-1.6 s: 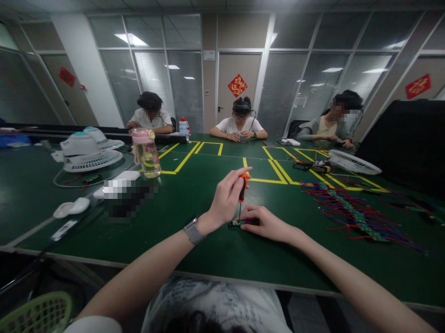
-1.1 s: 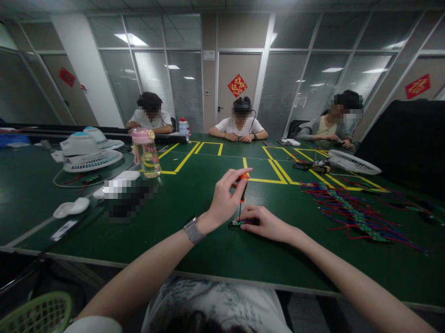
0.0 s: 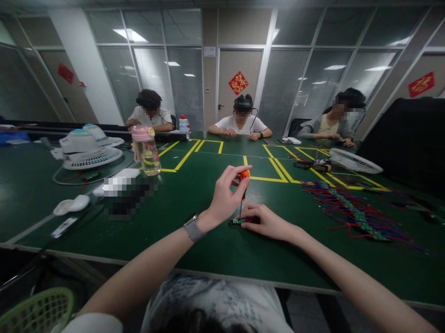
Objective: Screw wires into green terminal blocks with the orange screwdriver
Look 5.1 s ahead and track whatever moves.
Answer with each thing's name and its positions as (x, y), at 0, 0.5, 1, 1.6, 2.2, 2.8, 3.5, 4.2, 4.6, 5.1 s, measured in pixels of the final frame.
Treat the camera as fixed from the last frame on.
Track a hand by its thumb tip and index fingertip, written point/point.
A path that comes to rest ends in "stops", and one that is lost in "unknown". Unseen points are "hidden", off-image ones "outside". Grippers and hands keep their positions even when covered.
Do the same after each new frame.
left hand: (248, 179)/(253, 169) (247, 178)/(252, 171) (248, 178)/(252, 171) (244, 176)/(254, 172) (243, 175)/(253, 173) stops

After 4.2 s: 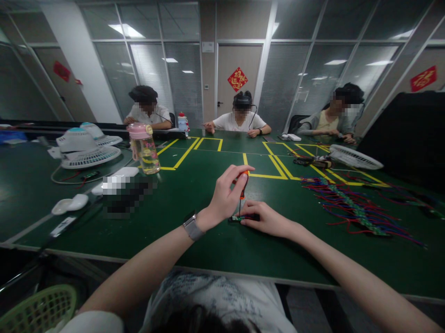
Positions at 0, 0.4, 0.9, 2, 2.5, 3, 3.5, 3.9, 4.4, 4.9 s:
left hand: (246, 175)/(255, 172) (247, 175)/(255, 172) (246, 175)/(255, 172) (244, 173)/(255, 168) (249, 176)/(255, 172) (246, 175)/(252, 167) (239, 170)/(247, 163) (240, 170)/(248, 165) (243, 172)/(247, 168) (245, 172)/(249, 164)

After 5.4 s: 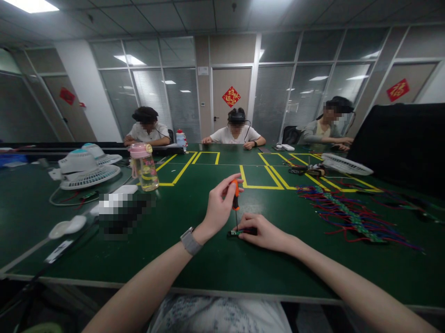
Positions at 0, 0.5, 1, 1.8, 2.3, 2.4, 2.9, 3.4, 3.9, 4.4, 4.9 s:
left hand: (236, 184)/(242, 176) (235, 184)/(243, 176) (231, 184)/(242, 179) (240, 189)/(244, 180) (240, 189)/(246, 177) (244, 192)/(248, 181) (238, 188)/(246, 184) (239, 188)/(243, 186) (243, 190)/(244, 183) (239, 189)/(244, 180) (235, 188)/(244, 181)

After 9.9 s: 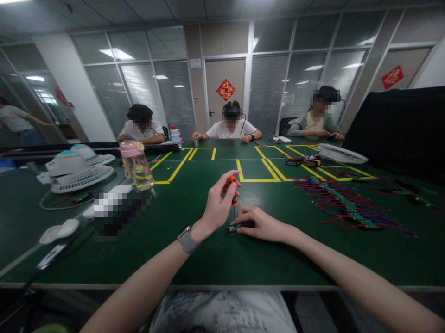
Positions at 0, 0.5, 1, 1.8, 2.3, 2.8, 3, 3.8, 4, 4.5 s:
orange and black screwdriver: (234, 196) (234, 196) (235, 197) (237, 198) (238, 200) (238, 200) (238, 200) (238, 200) (238, 200) (259, 215)
left hand: (236, 183)/(240, 173) (237, 184)/(240, 174) (241, 189)/(242, 174) (244, 193)/(244, 176) (245, 196)/(247, 179) (245, 195)/(246, 178) (245, 196)/(246, 179) (246, 197)/(248, 180) (247, 198)/(249, 181) (268, 228)/(282, 215)

